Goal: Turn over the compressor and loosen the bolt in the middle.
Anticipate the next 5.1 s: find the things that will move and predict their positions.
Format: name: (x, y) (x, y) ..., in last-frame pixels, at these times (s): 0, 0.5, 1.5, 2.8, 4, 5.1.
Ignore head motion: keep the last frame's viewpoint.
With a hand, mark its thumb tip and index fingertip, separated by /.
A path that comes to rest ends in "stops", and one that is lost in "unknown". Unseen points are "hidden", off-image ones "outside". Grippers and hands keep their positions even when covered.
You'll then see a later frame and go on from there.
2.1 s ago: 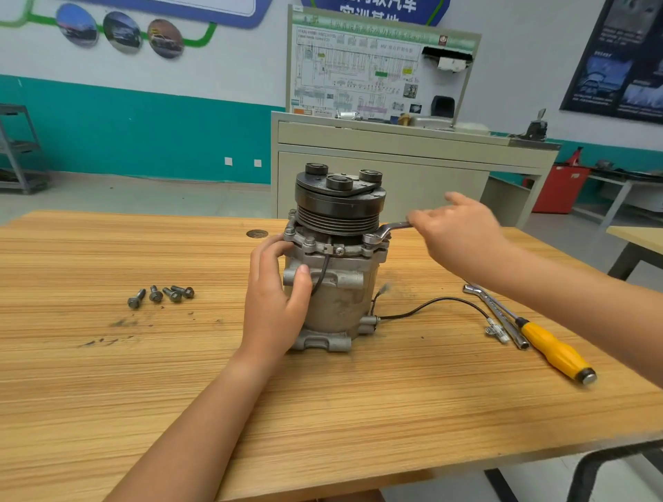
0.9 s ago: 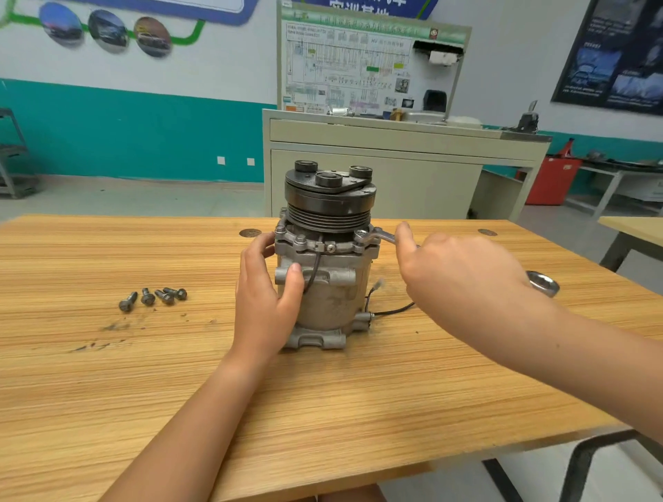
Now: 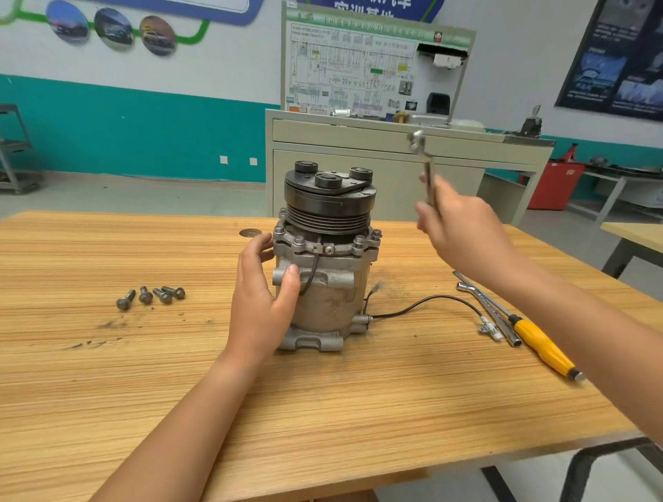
silver offset ring wrench: (431, 191) (452, 241) (436, 181) (403, 201) (430, 232) (441, 268)
right hand: (414, 204)/(412, 174) (446, 234)/(390, 197) (427, 194)/(419, 164) (398, 202)/(390, 187) (457, 235)/(421, 215) (439, 268)/(397, 217)

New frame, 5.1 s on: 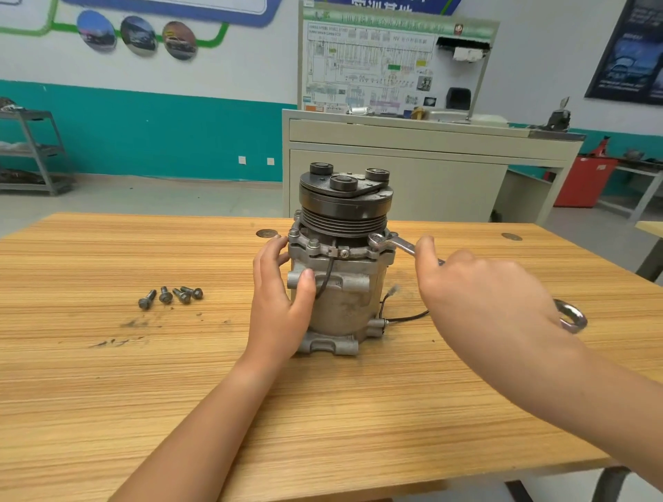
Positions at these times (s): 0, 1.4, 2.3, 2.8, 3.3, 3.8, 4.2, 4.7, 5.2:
silver offset ring wrench: (461, 272) (468, 266) (437, 187) (462, 262) (477, 255) (463, 264) (456, 268) (462, 255) (404, 220)
right hand: (459, 273)/(415, 220) (455, 262)/(412, 203) (429, 195)/(425, 181) (442, 255)/(406, 213) (463, 248)/(429, 213) (453, 256)/(413, 199) (447, 257)/(412, 208) (452, 250)/(404, 207) (409, 218)/(393, 215)

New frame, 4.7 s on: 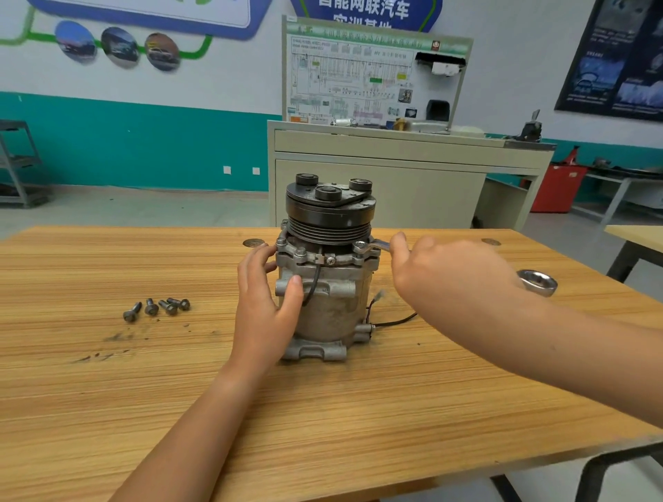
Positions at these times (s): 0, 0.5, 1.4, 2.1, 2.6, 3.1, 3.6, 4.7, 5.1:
silver offset ring wrench: (440, 261) (387, 228) (441, 269) (414, 216) (452, 262) (450, 244) (387, 219) (413, 226) (434, 213)
right hand: (431, 257)/(385, 216) (391, 226)/(376, 223) (431, 265)/(389, 215) (404, 211)/(389, 195) (446, 256)/(396, 219) (417, 237)/(378, 219) (396, 214)/(370, 200) (433, 231)/(408, 224) (421, 218)/(414, 200)

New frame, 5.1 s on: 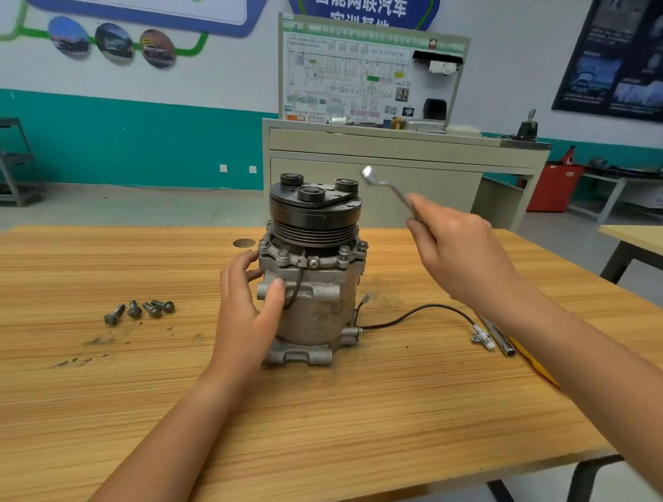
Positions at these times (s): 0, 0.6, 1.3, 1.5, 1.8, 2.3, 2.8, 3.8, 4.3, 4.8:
silver offset ring wrench: (420, 214) (433, 260) (391, 230) (411, 224) (444, 265) (427, 269) (383, 225) (420, 238) (401, 219) (427, 269)
right hand: (406, 219)/(399, 201) (415, 250)/(388, 240) (402, 230)/(383, 224) (392, 220)/(382, 207) (417, 254)/(389, 219) (411, 263)/(375, 227) (397, 233)/(381, 227) (401, 228)/(368, 208) (393, 230)/(381, 193) (421, 268)/(369, 208)

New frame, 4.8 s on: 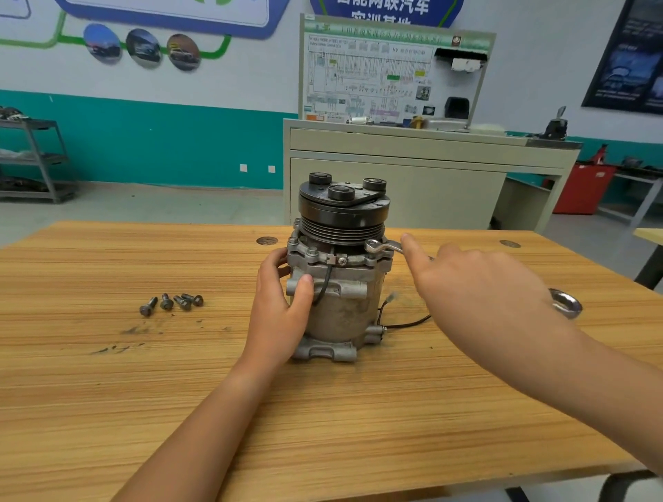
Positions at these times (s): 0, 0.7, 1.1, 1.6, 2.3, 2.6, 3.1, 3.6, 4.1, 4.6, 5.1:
silver offset ring wrench: (458, 269) (429, 220) (451, 201) (458, 254) (456, 228) (416, 233) (454, 260) (456, 237) (443, 198) (453, 271) (451, 229)
right hand: (452, 268)/(399, 206) (435, 221)/(415, 217) (430, 219)/(429, 176) (444, 247)/(400, 214) (423, 225)/(401, 210) (401, 228)/(397, 226) (437, 254)/(415, 242) (451, 234)/(413, 221) (432, 208)/(425, 170) (436, 267)/(402, 215) (440, 237)/(427, 226)

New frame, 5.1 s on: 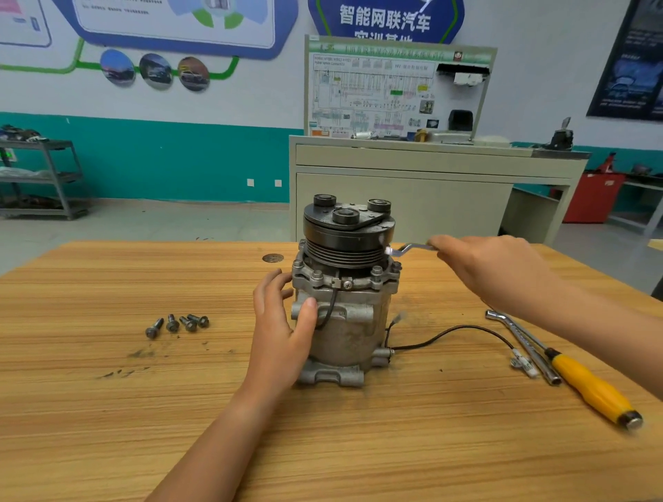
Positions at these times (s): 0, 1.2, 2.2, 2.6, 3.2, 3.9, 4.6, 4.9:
silver offset ring wrench: (458, 249) (465, 316) (480, 275) (475, 282) (425, 239) (482, 283) (484, 267) (416, 237)
short dark bolt: hidden (145, 333) (190, 333) stops
left hand: (311, 295)/(294, 266) (143, 337)/(141, 328) (360, 293)/(290, 243) (355, 286)/(305, 240) (317, 291)/(297, 252) (318, 314)/(285, 264) stops
right hand: (447, 258)/(434, 246) (442, 298)/(429, 293) (461, 265)/(425, 233) (458, 274)/(426, 255) (437, 247)/(413, 237) (463, 271)/(423, 225) (440, 270)/(415, 236) (430, 244)/(410, 235)

